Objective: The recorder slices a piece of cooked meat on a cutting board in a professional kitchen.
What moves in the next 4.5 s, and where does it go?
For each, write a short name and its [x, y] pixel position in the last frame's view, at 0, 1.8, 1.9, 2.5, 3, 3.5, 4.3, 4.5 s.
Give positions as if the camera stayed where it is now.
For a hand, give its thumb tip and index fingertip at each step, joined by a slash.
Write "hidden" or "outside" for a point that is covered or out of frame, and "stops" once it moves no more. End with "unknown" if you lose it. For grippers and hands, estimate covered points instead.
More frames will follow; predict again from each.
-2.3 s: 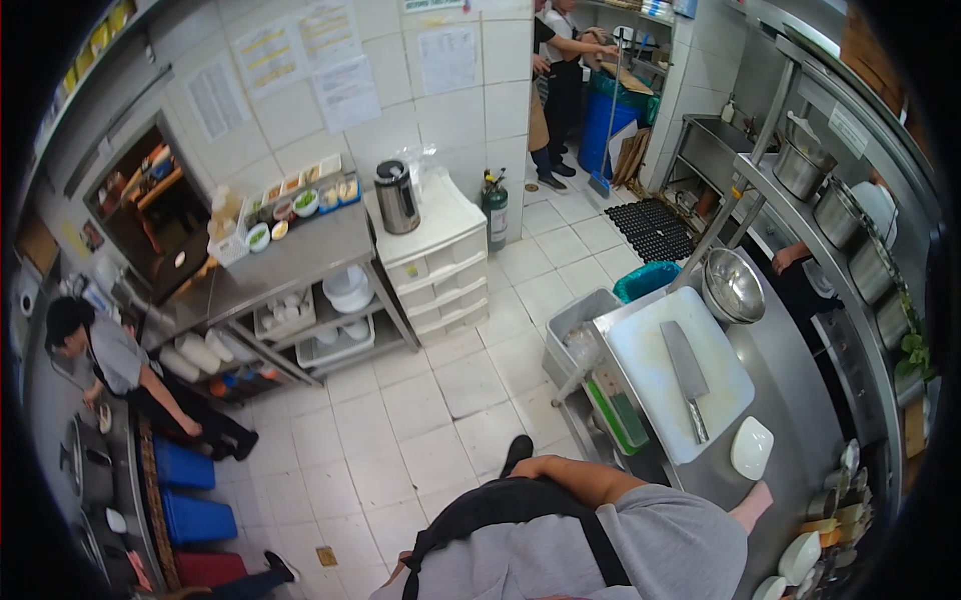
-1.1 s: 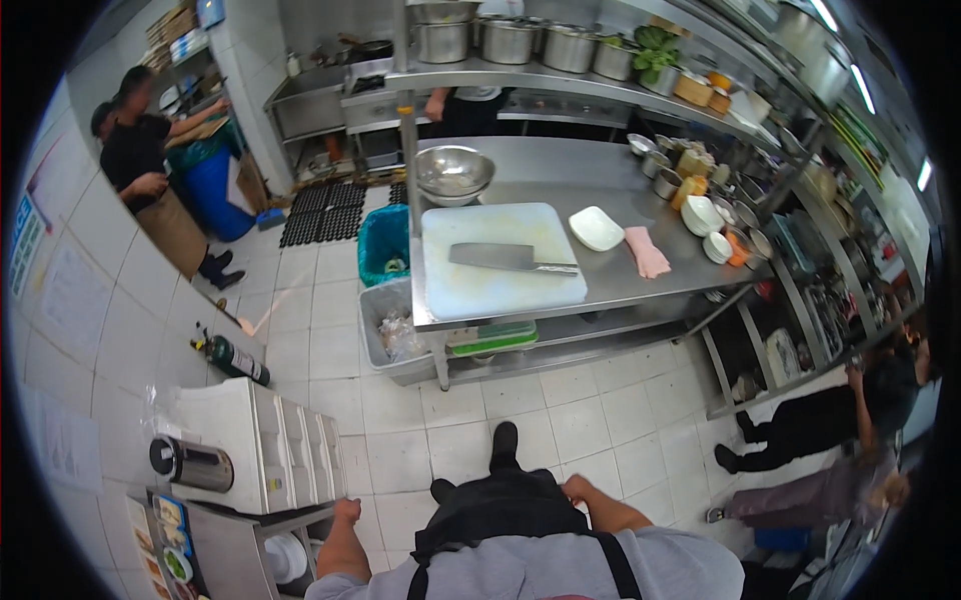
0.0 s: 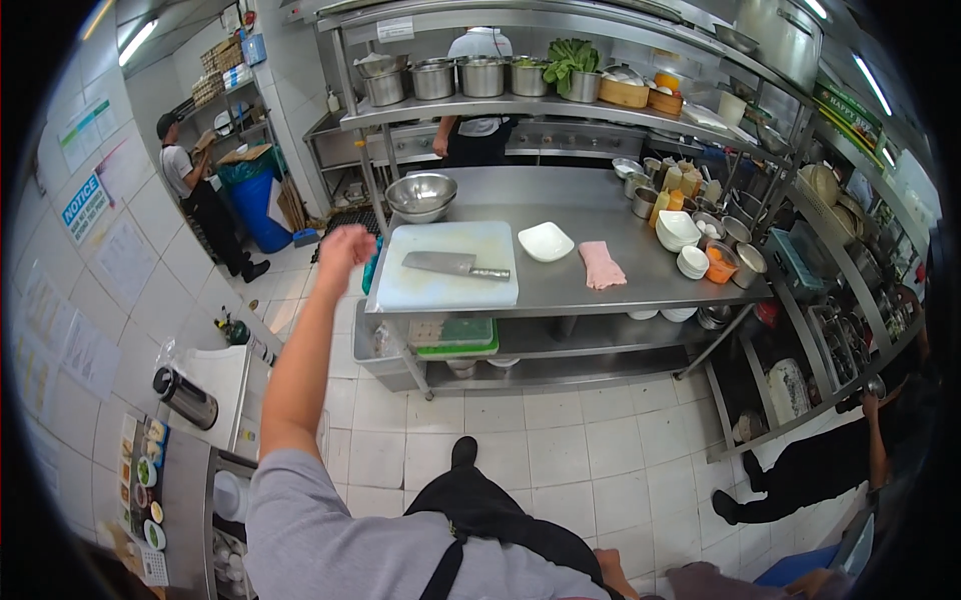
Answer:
white paper order ticket: [671, 61] [699, 68] [701, 60] [696, 57] [691, 62] [684, 58] [663, 43] [658, 39]
left hand: [362, 228]/[367, 231] [702, 72]/[704, 80] [706, 66]/[707, 75] [704, 58]/[709, 65] [700, 63]/[705, 72] [704, 62]/[706, 72] [600, 396]/[594, 398] [580, 369]/[570, 363]
right hand: [591, 551]/[593, 555] [636, 528]/[627, 533] [677, 521]/[671, 525] [625, 506]/[616, 511] [644, 494]/[635, 500] [638, 489]/[629, 495] [624, 474]/[617, 486] [626, 436]/[620, 442]

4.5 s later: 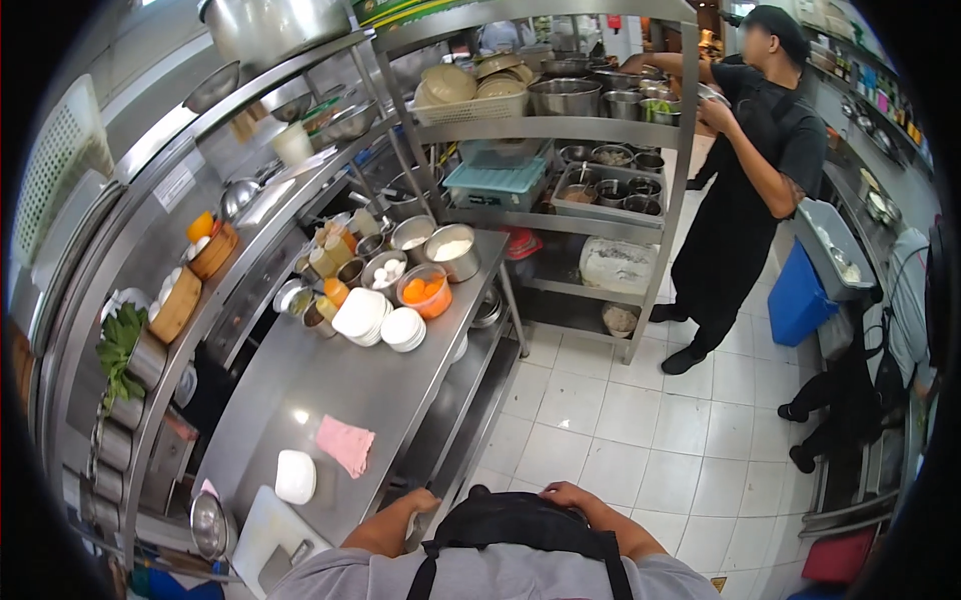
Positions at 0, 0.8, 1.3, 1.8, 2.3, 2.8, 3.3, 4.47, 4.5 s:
left hand: [443, 504]/[433, 505] [495, 584]/[489, 589] outside outside outside outside outside outside outside
right hand: [539, 494]/[543, 496] [528, 555]/[532, 547] [507, 599]/[515, 587] outside/[514, 590] [530, 569]/[536, 560] [636, 496]/[638, 488] [551, 542]/[563, 540] [319, 551]/[300, 536] [319, 555]/[297, 538]

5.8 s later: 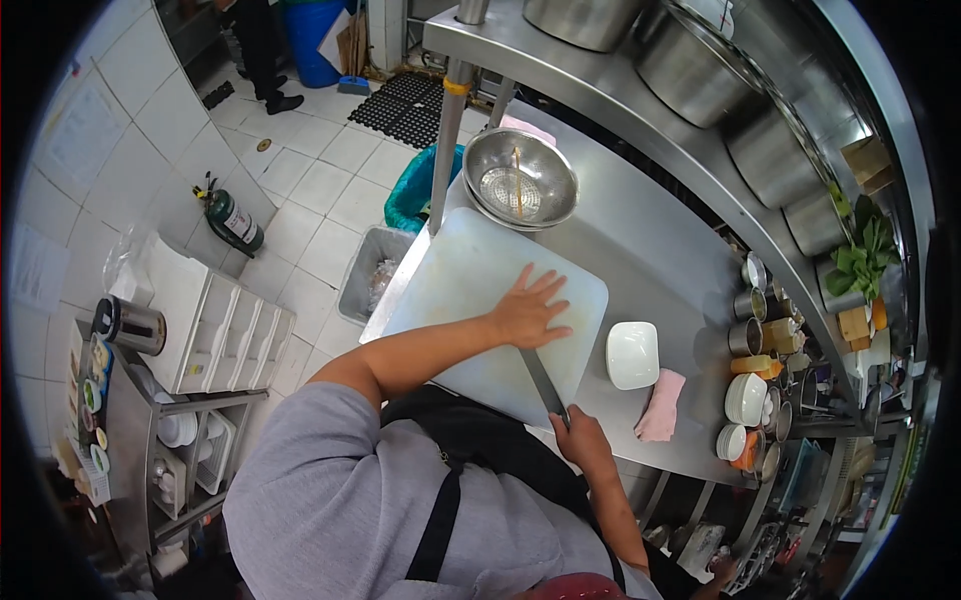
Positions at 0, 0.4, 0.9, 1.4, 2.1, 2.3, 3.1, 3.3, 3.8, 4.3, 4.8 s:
steel cleaver: [538, 375] [542, 376] [541, 363] [537, 381] [530, 377] [529, 375] [508, 349] [509, 352] [502, 338] [502, 294] [508, 355]
left hand: [564, 328]/[561, 299] [574, 346]/[574, 322] [572, 336]/[565, 325] [567, 353]/[559, 331] [560, 350]/[560, 320] [558, 349]/[556, 320] [486, 359]/[493, 346] [484, 358]/[490, 342] [485, 359]/[491, 338] [484, 347]/[481, 324] [473, 351]/[478, 329]
right hand: [554, 417]/[568, 422] [565, 419]/[577, 426] [574, 407]/[590, 416] [554, 423]/[567, 430] [543, 417]/[551, 423] [543, 415]/[551, 423] [528, 406]/[541, 414] [527, 408]/[539, 415] [520, 395]/[532, 403] [514, 358]/[524, 367] [531, 410]/[546, 418]

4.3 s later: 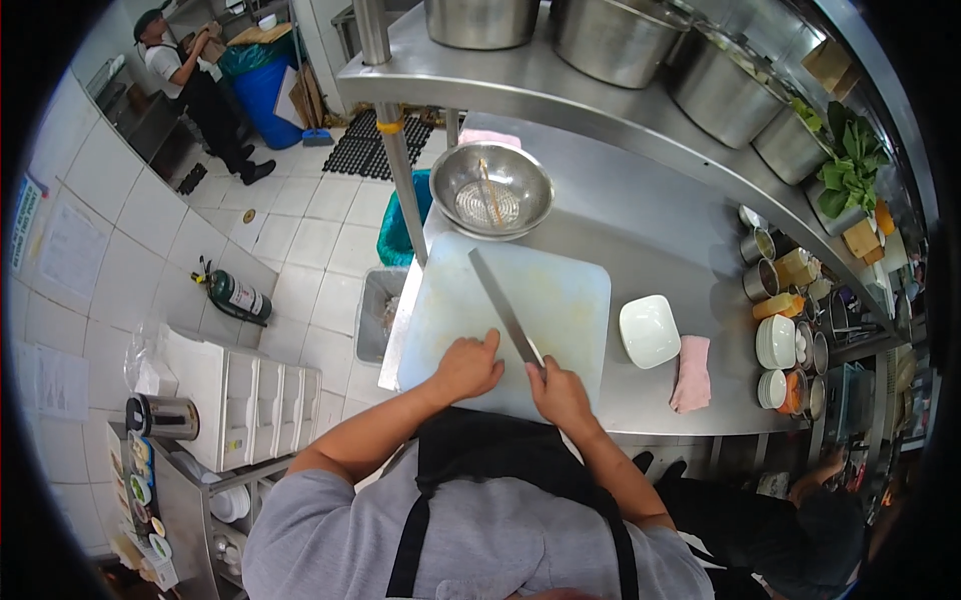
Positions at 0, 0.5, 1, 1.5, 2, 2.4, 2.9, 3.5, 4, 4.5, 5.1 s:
steel cleaver: [503, 307] [524, 365] [496, 332] [467, 306] [466, 306] [466, 307] [492, 333] [527, 369] [486, 329] [473, 308] [497, 339]
right hand: [529, 367]/[542, 373] [559, 413]/[576, 417] [532, 380]/[545, 386] [503, 356]/[518, 361] [502, 358]/[517, 363] [499, 353]/[513, 356] [526, 376]/[541, 379] [564, 413]/[580, 416] [521, 377]/[536, 380] [506, 359]/[520, 361] [531, 386]/[546, 389]

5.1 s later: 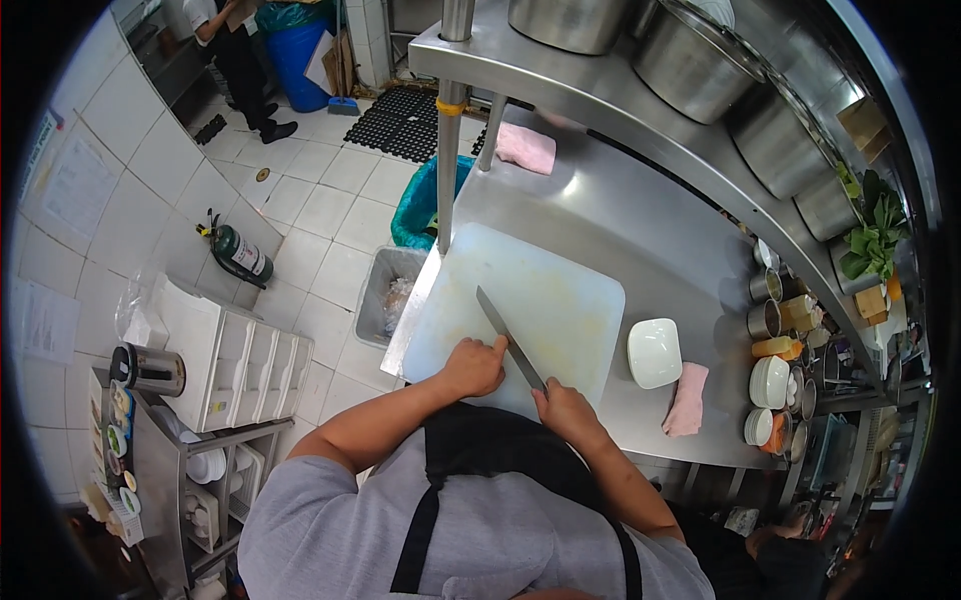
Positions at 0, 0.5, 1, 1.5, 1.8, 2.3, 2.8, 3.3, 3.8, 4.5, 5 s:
steel cleaver: [509, 339] [513, 345] [516, 351] [533, 360] [540, 365] [545, 365] [541, 363] [546, 365] [549, 364] [566, 386] [563, 367]
browned meat roll: hidden [550, 187] [550, 187] [550, 187] [550, 187] [550, 187] [550, 187] [550, 187] [555, 182] [514, 325] [505, 324]
left hand: [500, 368]/[499, 339] [500, 368]/[498, 344] [498, 369]/[497, 344] [514, 273]/[497, 272] [524, 186]/[518, 185] [535, 196]/[526, 194] [541, 176]/[539, 172] [525, 177]/[523, 176] [541, 169]/[540, 160] [485, 301]/[482, 272] [450, 336]/[436, 297]

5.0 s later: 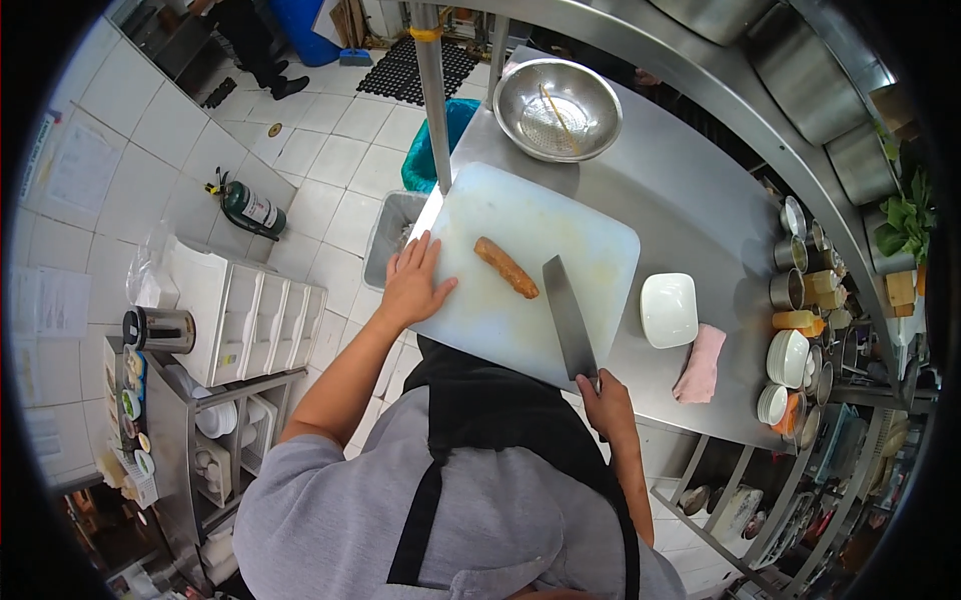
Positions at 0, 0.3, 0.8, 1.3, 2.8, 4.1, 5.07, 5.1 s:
steel cleaver: [569, 318] [569, 316] [568, 315] [561, 296] [571, 321] stops
browned meat roll: [508, 267] [508, 267] [508, 267] [508, 267] [515, 268] [522, 296] [525, 311] [525, 311]
left hand: [449, 280]/[435, 239] [453, 285]/[436, 241] [454, 284]/[436, 240] [450, 286]/[438, 244] [501, 252]/[485, 210] [498, 291]/[521, 247] [454, 274]/[449, 246] [453, 273]/[446, 244]
right hand: [580, 377]/[594, 385] [580, 375]/[593, 380] [580, 372]/[591, 378] [581, 356]/[598, 363] [582, 379]/[597, 388] [585, 384]/[600, 395] [579, 389]/[589, 382] [579, 389]/[590, 382]

